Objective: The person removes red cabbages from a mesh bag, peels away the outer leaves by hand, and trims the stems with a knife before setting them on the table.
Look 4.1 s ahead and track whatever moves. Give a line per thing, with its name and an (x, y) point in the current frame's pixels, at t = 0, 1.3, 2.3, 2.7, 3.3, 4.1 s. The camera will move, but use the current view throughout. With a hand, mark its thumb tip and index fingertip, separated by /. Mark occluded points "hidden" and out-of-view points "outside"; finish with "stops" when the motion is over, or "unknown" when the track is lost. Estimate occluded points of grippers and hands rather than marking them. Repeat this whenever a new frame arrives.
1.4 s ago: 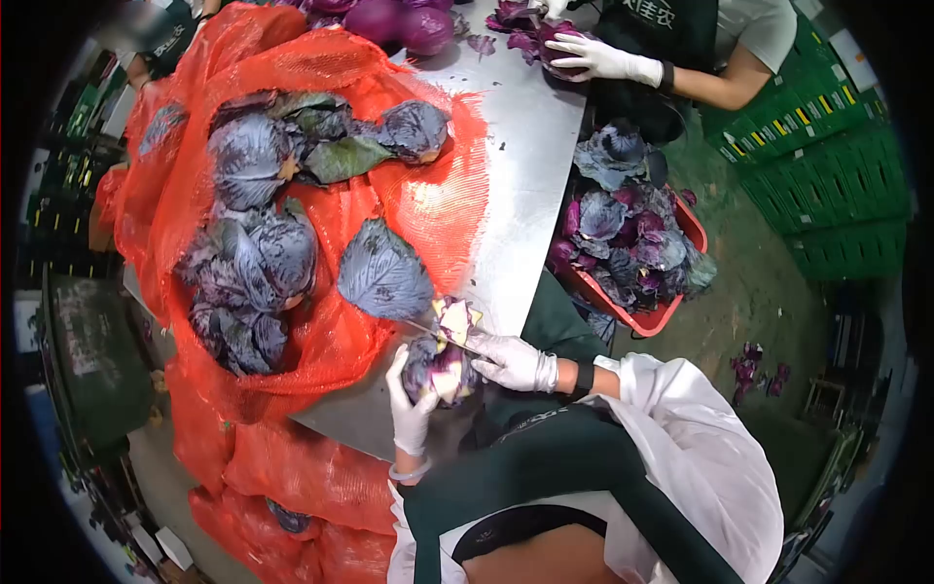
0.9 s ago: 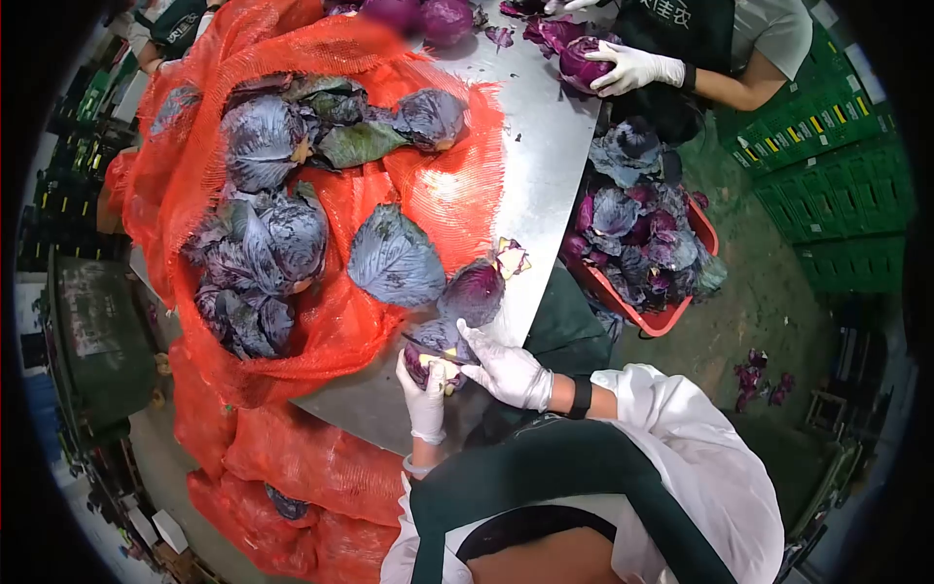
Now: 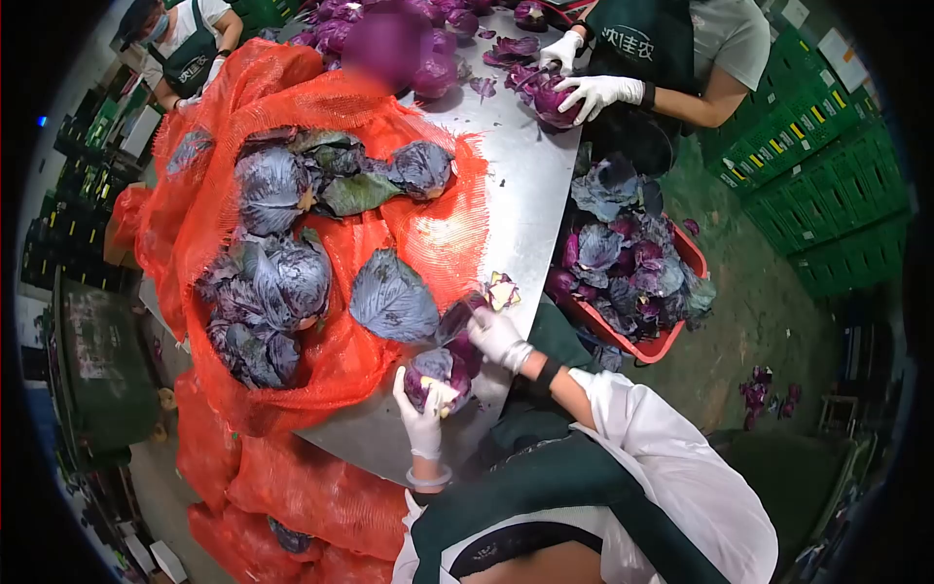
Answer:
red cabbage: (438, 380) (434, 372) (434, 380) (448, 364) (443, 401) (459, 386)
knife with wooden handle: hidden hidden (481, 321) (463, 344) (459, 352) (453, 363)
left hand: (433, 391)/(402, 370) (442, 383)/(403, 351) (442, 392)/(403, 358) (462, 369)/(428, 337) (411, 404)/(409, 393) (462, 390)/(427, 366)
right hand: (469, 327)/(469, 326) (443, 331)/(446, 322) (477, 358)/(486, 340) (466, 359)/(469, 346) (472, 356)/(463, 337) (469, 371)/(457, 347)

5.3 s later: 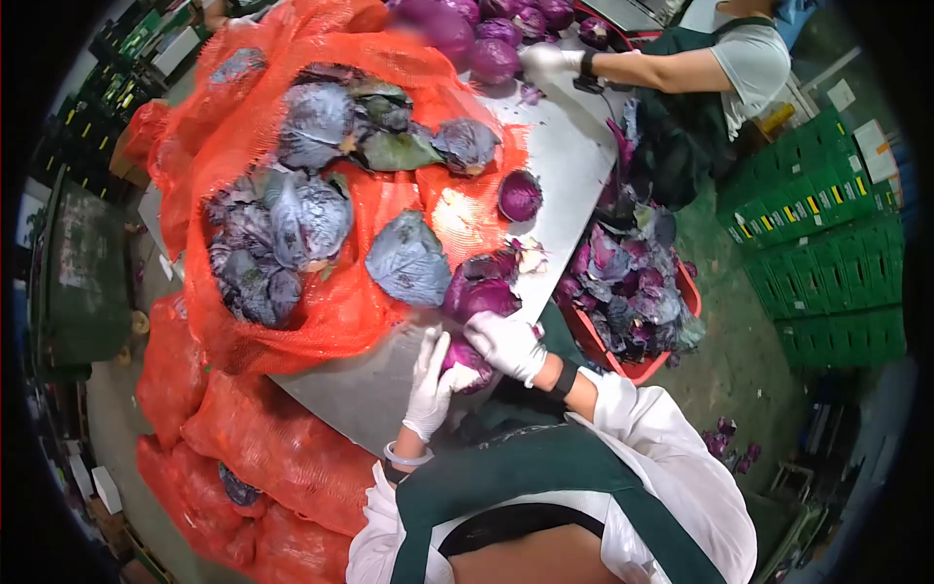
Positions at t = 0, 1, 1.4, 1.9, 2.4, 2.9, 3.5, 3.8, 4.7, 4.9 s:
red cabbage: (466, 365) (450, 427) (450, 385) (440, 362) (398, 370) (351, 398) (501, 324) (541, 133) hidden hidden
knife with wooden handle: (461, 330) (486, 319) (522, 316) (475, 313) (539, 275) (554, 242) hidden hidden hidden (548, 271)
large blue-green cabbage leaf: (407, 261) (407, 261) (407, 261) (407, 261) (407, 261) (407, 261) (407, 261) (409, 266) (439, 258) (475, 241)
cut cabbage stem end: (528, 255) (528, 255) (528, 255) (528, 255) (528, 255) (528, 255) (528, 255) (526, 261) (520, 276) hidden
bunch of purple cabbage leaves: (482, 288) (482, 288) (482, 288) (482, 288) (482, 299) (498, 292) (490, 296) (487, 298) (496, 268) (544, 263)
left hand: (455, 373)/(447, 340) (449, 380)/(436, 345) (431, 364)/(422, 336) (455, 372)/(406, 335) (362, 364)/(384, 340) (354, 378)/(370, 347) (434, 323)/(408, 272) (405, 299)/(369, 271) (466, 304)/(459, 283) (517, 288)/(518, 271)
right hand: (470, 336)/(470, 319) (494, 354)/(489, 341) (526, 348)/(524, 352) (473, 343)/(470, 323) (519, 302)/(523, 278) (550, 283)/(550, 266) (528, 292)/(482, 311) (550, 166)/(530, 179) (493, 296)/(491, 269) (544, 293)/(543, 278)

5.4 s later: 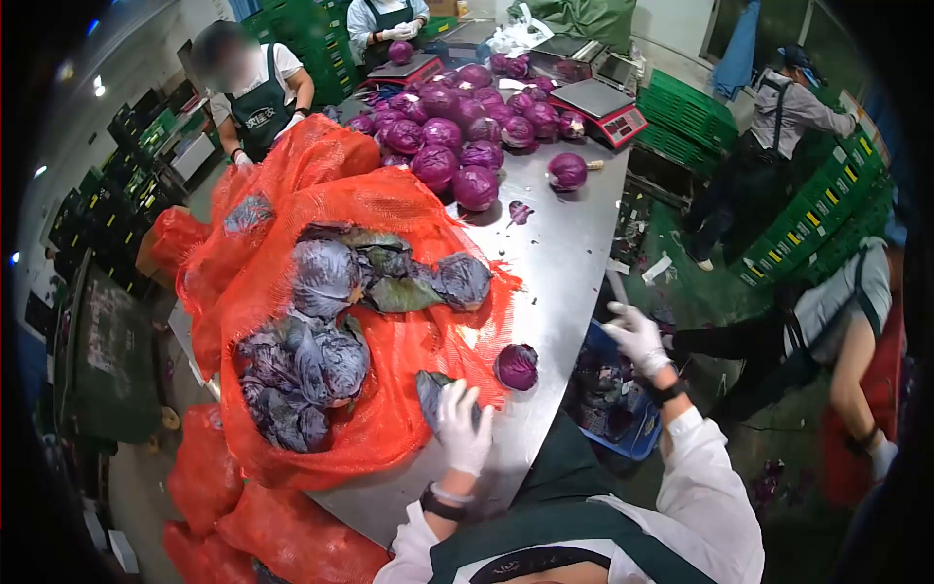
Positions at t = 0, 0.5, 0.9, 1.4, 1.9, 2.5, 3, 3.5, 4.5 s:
small red cabbage: (461, 280) (463, 273) (490, 319) (463, 469) (461, 444) (455, 484) (449, 473) (452, 468) (467, 465)
knife with wooden handle: (619, 292) (487, 255) (516, 284) (495, 349) (474, 407) hidden hidden hidden (505, 435)
large blue-green cabbage leaf: (435, 397) (518, 409) (527, 413) (527, 413) (527, 413) (567, 367) hidden hidden hidden
left hand: (497, 414)/(482, 391) (571, 439)/(571, 410) (453, 376)/(448, 360) (501, 474)/(498, 456) (489, 475)/(454, 442) (474, 502)/(426, 476) (468, 487)/(421, 463) (472, 480)/(425, 456) (475, 473)/(435, 441)
right hand: (605, 330)/(612, 309) (470, 278)/(483, 258) (519, 314)/(509, 312) (491, 466)/(482, 436) (476, 438)/(488, 428) (577, 376)/(575, 376) (546, 441)/(539, 422) (491, 476)/(491, 466) (519, 455)/(513, 422)

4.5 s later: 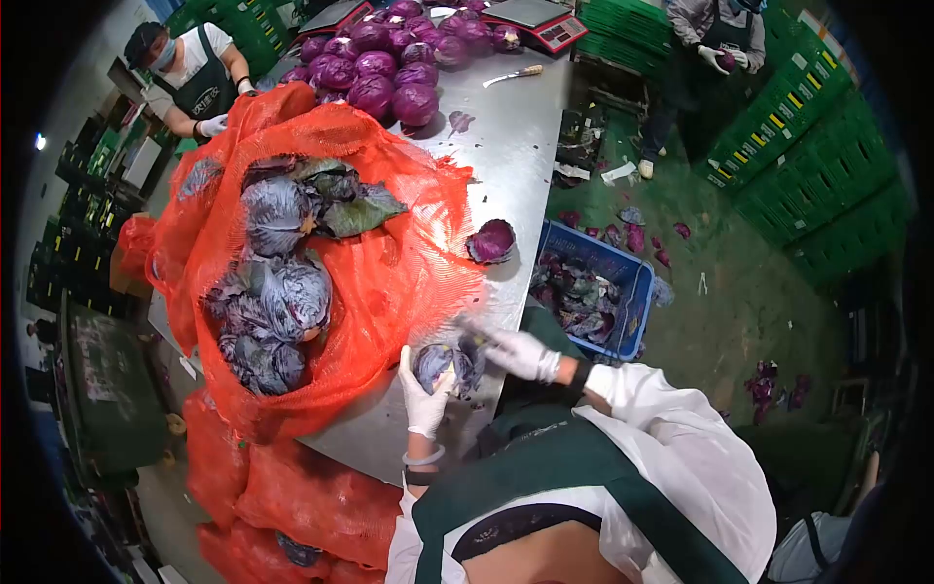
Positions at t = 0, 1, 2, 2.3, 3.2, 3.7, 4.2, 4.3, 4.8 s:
small red cabbage: (442, 371) (448, 360) (428, 384) (429, 390) (423, 376) (412, 380) (453, 352) (455, 355) (403, 397)
knife with wooden handle: (473, 331) (435, 347) (446, 317) (434, 332) (435, 331) (435, 331) (454, 306) (447, 314) (462, 304)
left hand: (450, 376)/(405, 350) (456, 353)/(426, 340) (428, 395)/(414, 364) (433, 391)/(402, 378) (449, 391)/(401, 351) (435, 401)/(386, 361) (473, 371)/(427, 341) (476, 370)/(431, 342) (421, 414)/(379, 397)
right hand: (491, 350)/(478, 317) (450, 358)/(442, 338) (455, 329)/(449, 334) (441, 345)/(438, 348) (423, 373)/(419, 354) (446, 345)/(443, 353) (457, 337)/(458, 335) (459, 336)/(456, 326) (471, 328)/(466, 321)

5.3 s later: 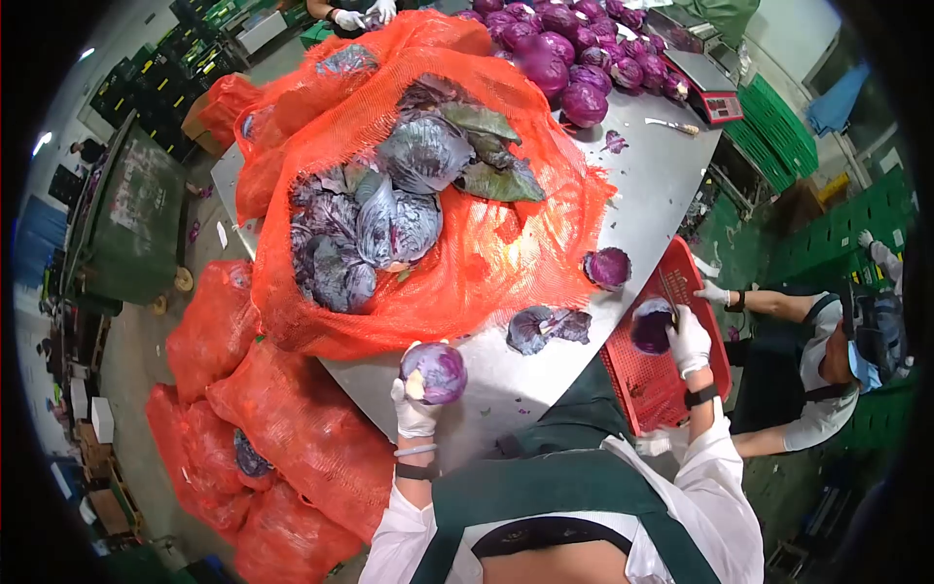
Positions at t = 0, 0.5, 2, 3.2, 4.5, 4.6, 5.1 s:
small red cabbage: (433, 374) (493, 366) (479, 370) (407, 397) (516, 286) (511, 252) (460, 304)
knife with wooden handle: (673, 308) (495, 356) (468, 369) (564, 279) (546, 272) (552, 244) (508, 262)
curled purple cabbage leaf: (652, 327) (641, 386) stops
left hand: (400, 380)/(415, 345) (487, 360)/(474, 342) (481, 378)/(469, 342) (434, 388)/(422, 361) (513, 359)/(514, 346) (562, 390)/(561, 365) (470, 329)/(424, 269)
right hand: (664, 324)/(669, 312) (516, 371)/(516, 332) (497, 380)/(500, 350) (550, 309)/(552, 322) (552, 279)/(518, 286) (551, 249)/(526, 263) (494, 271)/(492, 296)

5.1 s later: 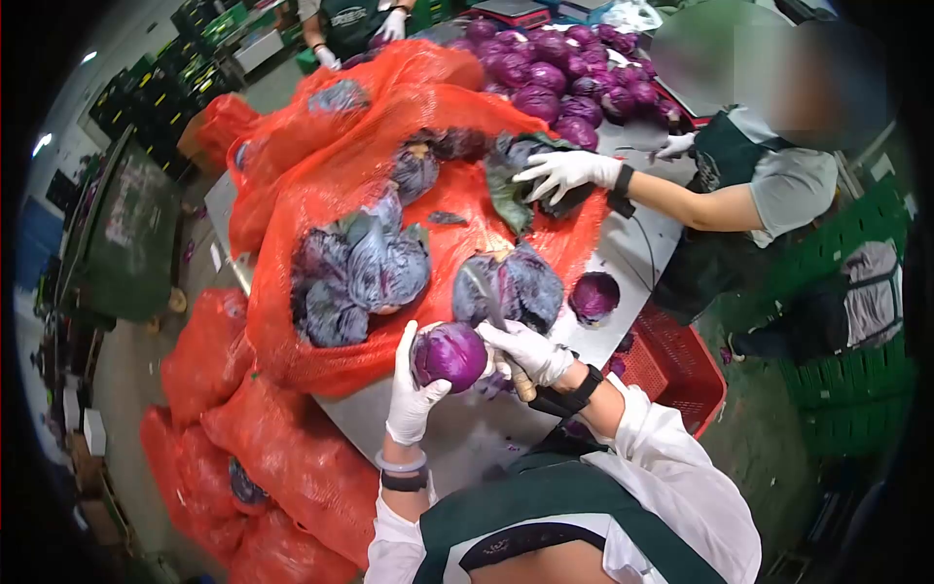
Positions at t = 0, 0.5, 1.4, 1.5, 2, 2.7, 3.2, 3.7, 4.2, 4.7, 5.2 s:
small red cabbage: (450, 358) (471, 403) (476, 389) (478, 387) (478, 402) (470, 406) (476, 406) (461, 392) (453, 385) (455, 403) (472, 423)
knife with wooden handle: (496, 315) (494, 373) (478, 370) (479, 373) (493, 345) (470, 382) (505, 376) (480, 365) (471, 358) (466, 432) (516, 370)
left hand: (459, 386)/(414, 323) (459, 415)/(439, 396) (486, 400)/(458, 366) (490, 399)/(461, 367) (484, 416)/(455, 383) (490, 419)/(449, 400) (489, 426)/(457, 394) (453, 395)/(440, 380) (443, 392)/(429, 368) (440, 410)/(434, 388) (453, 430)/(448, 398)
right hand: (483, 325)/(481, 347) (492, 399)/(487, 380) (502, 389)/(499, 366) (498, 392)/(500, 360) (510, 357)/(512, 351) (486, 393)/(489, 376) (492, 406)/(492, 386) (473, 400)/(477, 376) (471, 399)/(475, 375) (492, 434)/(485, 419) (495, 414)/(499, 361)

